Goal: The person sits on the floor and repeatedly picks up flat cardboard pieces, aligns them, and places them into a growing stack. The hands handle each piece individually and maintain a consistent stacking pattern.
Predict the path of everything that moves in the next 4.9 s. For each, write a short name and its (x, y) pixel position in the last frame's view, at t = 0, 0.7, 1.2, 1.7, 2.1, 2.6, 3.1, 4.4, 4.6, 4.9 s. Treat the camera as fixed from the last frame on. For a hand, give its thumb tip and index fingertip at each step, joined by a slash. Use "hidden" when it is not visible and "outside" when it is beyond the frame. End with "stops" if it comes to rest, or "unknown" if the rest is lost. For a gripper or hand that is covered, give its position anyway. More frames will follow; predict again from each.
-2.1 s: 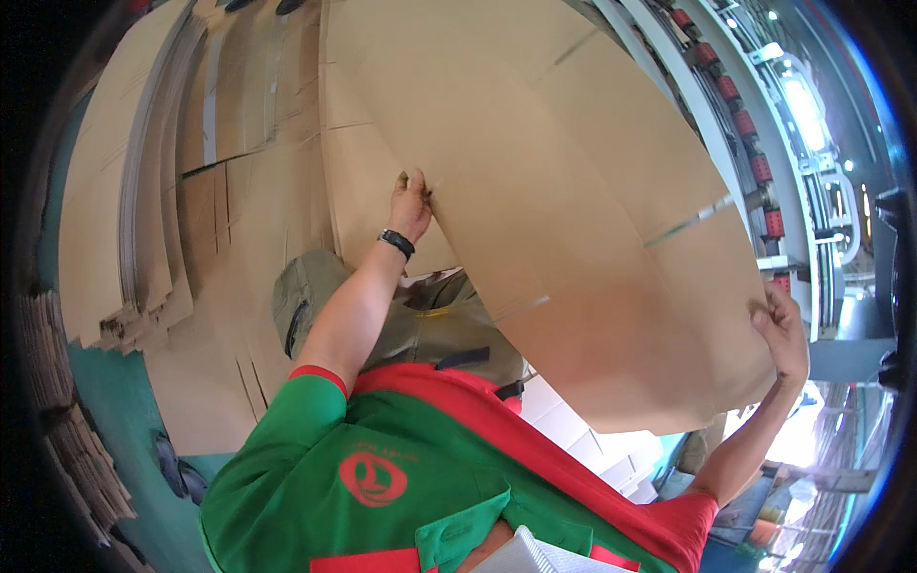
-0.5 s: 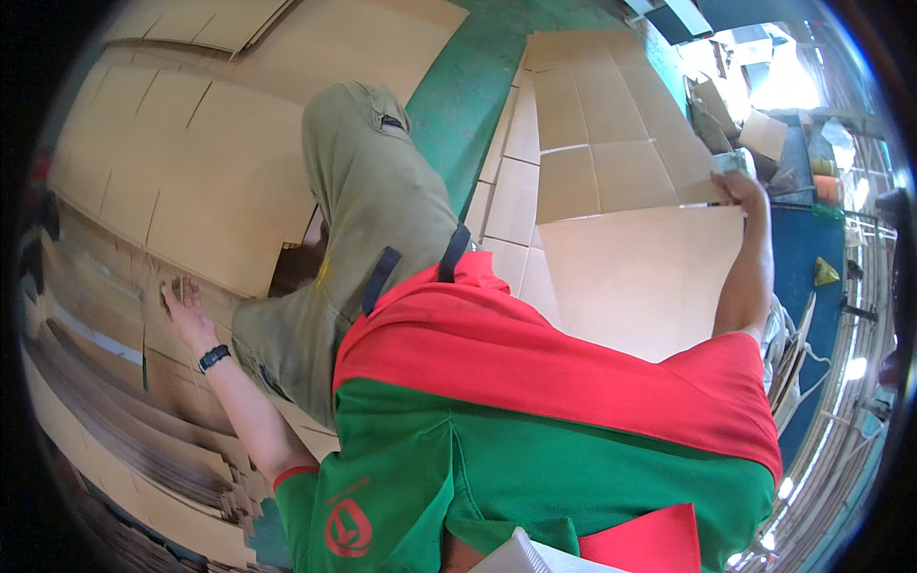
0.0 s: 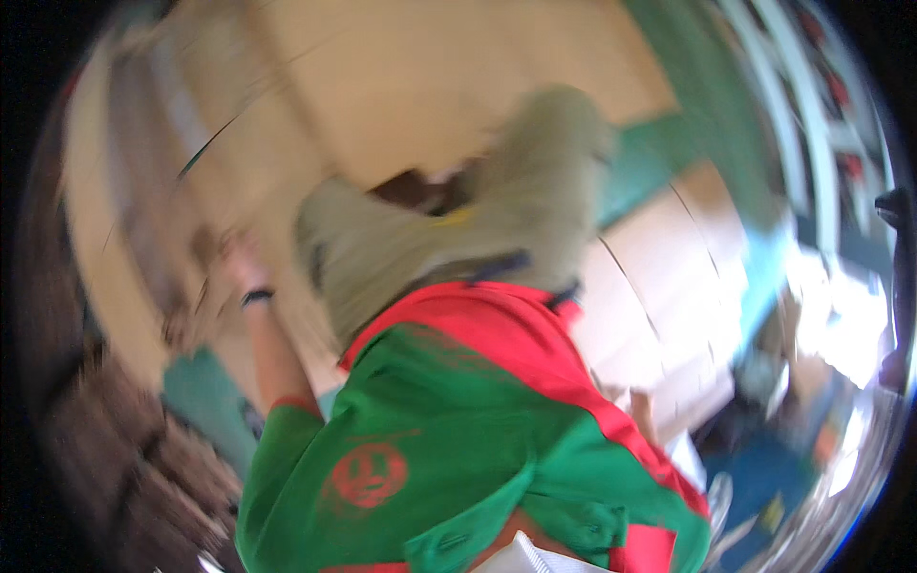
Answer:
flat slotted cardboard sheet: (93, 215) (93, 215) (109, 295) (98, 266) (118, 228) (243, 81) (341, 38) outside stops
left hand: (229, 241)/(234, 234) (165, 357)/(171, 350) (157, 346)/(166, 347) (151, 327)/(158, 331) (188, 280)/(192, 276) (376, 221)/(396, 219) (308, 206)/(305, 206) (319, 144)/(311, 151) (326, 142)/(316, 147) (312, 143)/(307, 148)
right hand: (650, 368)/(659, 375) (664, 179)/(676, 166) (649, 156)/(659, 142) (645, 188)/(653, 179) (580, 110)/(584, 88) (363, 99)/(364, 94) (500, 59)/(492, 57) (502, 41)/(511, 28) (512, 60)/(520, 55) (504, 56)/(517, 48)

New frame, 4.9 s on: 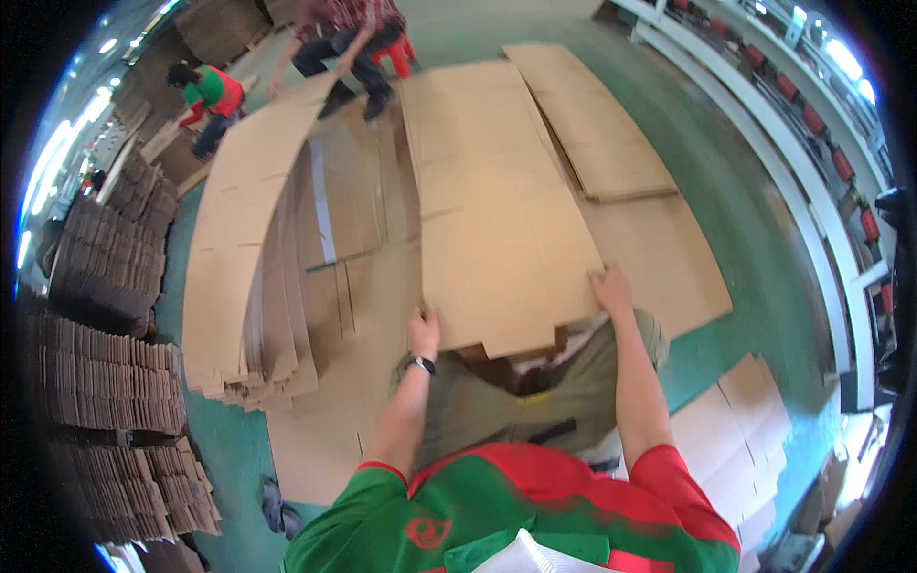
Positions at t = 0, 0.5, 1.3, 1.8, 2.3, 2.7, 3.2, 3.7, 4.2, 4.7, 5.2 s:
flat slotted cardboard sheet: (487, 193) (572, 252) (594, 262) (701, 289) (717, 372) (710, 395) (734, 504) (680, 462) stops
flat slotted cardboard sheet: (232, 215) (232, 215) (232, 215) (232, 215) (232, 215) (232, 215) (232, 215) (232, 215) (238, 285) (361, 237) (465, 249)
left hand: (433, 307)/(427, 309) (495, 349)/(495, 343) (513, 349)/(513, 342) (530, 254)/(564, 261) (598, 271)/(613, 270) (623, 305)/(630, 299) (597, 294)/(602, 286) (399, 312)/(401, 308) (264, 367)/(270, 367) (467, 346)/(473, 345) (409, 330)/(388, 324)
right hand: (593, 275)/(603, 268) (697, 314)/(704, 295) (712, 342)/(723, 326) (868, 417)/(878, 388) unknown

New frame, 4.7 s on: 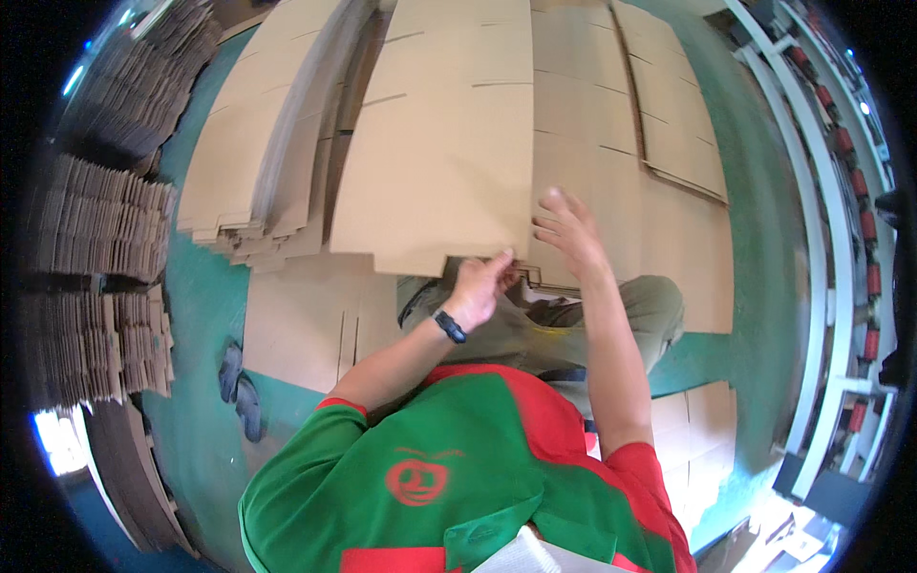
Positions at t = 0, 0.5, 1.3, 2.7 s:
flat slotted cardboard sheet: (444, 100) (564, 160) (649, 186) (745, 368)
left hand: (507, 252)/(511, 254) (448, 216)/(425, 203) (528, 250)/(520, 241) (640, 242)/(641, 249)
right hand: (554, 198)/(554, 195) (630, 235)/(622, 229) (753, 225)/(745, 210) (829, 402)/(831, 404)

